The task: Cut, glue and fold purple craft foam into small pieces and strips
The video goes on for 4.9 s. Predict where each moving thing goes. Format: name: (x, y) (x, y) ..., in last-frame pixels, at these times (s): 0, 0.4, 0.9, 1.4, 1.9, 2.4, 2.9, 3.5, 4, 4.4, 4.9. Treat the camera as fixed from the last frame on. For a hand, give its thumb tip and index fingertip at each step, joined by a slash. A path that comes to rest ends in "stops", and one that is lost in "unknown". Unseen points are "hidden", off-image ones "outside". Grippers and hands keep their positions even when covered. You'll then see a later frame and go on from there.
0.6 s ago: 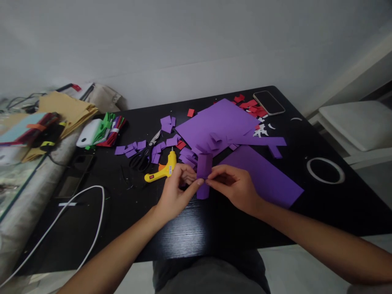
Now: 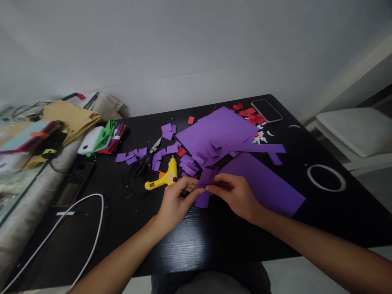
folded purple foam strip: (205, 188) (205, 189) (205, 188) (204, 190) (205, 191) (203, 189) (205, 187) (204, 174) (198, 175) (201, 189) (201, 191)
left hand: (204, 190)/(200, 187) (203, 188)/(202, 189) (202, 189)/(200, 190) (200, 188)/(201, 191) (201, 188)/(198, 193) (195, 187)/(202, 183) (199, 190)/(200, 185) (201, 186)/(196, 184) (203, 185)/(191, 168) (206, 193)/(202, 181) (203, 189)/(202, 189)
right hand: (206, 188)/(206, 184) (206, 187)/(206, 185) (205, 186)/(207, 188) (204, 187)/(204, 189) (204, 185)/(205, 190) (206, 187)/(203, 186) (209, 187)/(206, 185) (206, 186)/(213, 181) (208, 182)/(209, 176) (210, 185)/(206, 178) (206, 186)/(205, 180)

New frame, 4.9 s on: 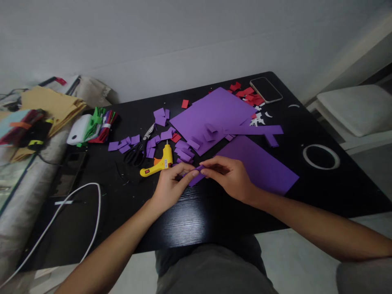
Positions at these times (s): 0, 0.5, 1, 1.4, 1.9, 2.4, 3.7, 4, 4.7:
folded purple foam strip: (196, 176) (200, 176) (200, 177) (201, 177) (203, 179) (202, 182) (201, 178) (200, 174) (195, 179)
left hand: (198, 173)/(197, 174) (197, 174)/(196, 175) (197, 171)/(196, 164) (197, 173)/(197, 163) (196, 172)/(198, 166) (197, 172)/(197, 174) (196, 171)/(194, 181) (195, 170)/(193, 179) (198, 174)/(196, 178)
right hand: (201, 170)/(200, 164) (201, 169)/(199, 164) (202, 171)/(201, 163) (201, 170)/(200, 168) (201, 170)/(200, 167) (200, 171)/(199, 171) (200, 168)/(201, 170) (195, 181)/(193, 181) (193, 188)/(195, 189)

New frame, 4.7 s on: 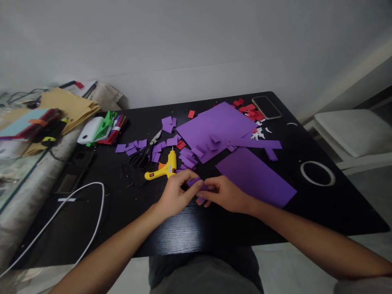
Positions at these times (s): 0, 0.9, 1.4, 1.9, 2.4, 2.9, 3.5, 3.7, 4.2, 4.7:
folded purple foam strip: (198, 185) (202, 168) (203, 168) (202, 174) stops
left hand: (201, 181)/(198, 185) (195, 174)/(194, 177) (198, 179)/(196, 168) (197, 181)/(197, 179) (194, 180)/(201, 181) (199, 183)/(199, 177) (200, 182)/(196, 179) (199, 183)/(194, 175) (200, 179)/(198, 178) (199, 180)/(197, 179)
right hand: (196, 194)/(196, 196) (207, 174)/(212, 160) (204, 178)/(207, 171) (206, 180)/(206, 176) (210, 176)/(205, 176) (204, 182)/(205, 177) (205, 180)/(205, 178) (205, 179)/(207, 178) (205, 179)/(213, 174) (205, 179)/(212, 173)

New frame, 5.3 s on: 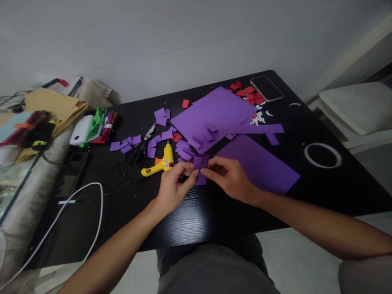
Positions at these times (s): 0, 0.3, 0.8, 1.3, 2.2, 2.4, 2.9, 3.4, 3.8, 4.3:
folded purple foam strip: (201, 170) (202, 171) (199, 170) (199, 168) (197, 162) (194, 169) (198, 171) (199, 175) stops
left hand: (196, 173)/(196, 172) (198, 174)/(197, 173) (197, 171)/(194, 172) (194, 169)/(193, 169) (196, 171)/(187, 161) (199, 174)/(192, 154) (197, 171)/(195, 167) (198, 173)/(196, 166) (198, 171)/(197, 165) (197, 172)/(198, 169)

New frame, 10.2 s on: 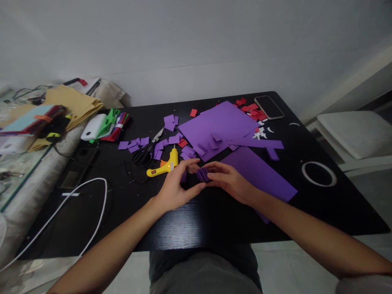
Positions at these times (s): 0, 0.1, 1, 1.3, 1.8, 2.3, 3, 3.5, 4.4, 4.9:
folded purple foam strip: (203, 175) (204, 174) (207, 173) (208, 171) (208, 168) (215, 159) (224, 151) (220, 152) (222, 149) (223, 147)
black-handled scissors: (151, 145) (151, 145) (151, 145) (149, 144) (138, 146) (194, 140) (197, 159) (194, 159) (194, 161) (196, 165)
left hand: (204, 185)/(201, 160) (206, 188)/(201, 162) (170, 157)/(172, 153) (145, 157)/(138, 156) (134, 161)/(130, 159) (189, 167)/(183, 162) (182, 171)/(177, 166) (178, 168)/(175, 160) (187, 176)/(175, 180) (186, 181)/(174, 185)
right hand: (207, 175)/(203, 169) (208, 174)/(207, 170) (209, 171)/(208, 166) (211, 169)/(211, 165) (212, 167)/(211, 162) (221, 160)/(219, 152) (224, 150)/(231, 148) (222, 153)/(222, 153) (226, 147)/(232, 148) (225, 150)/(231, 143)

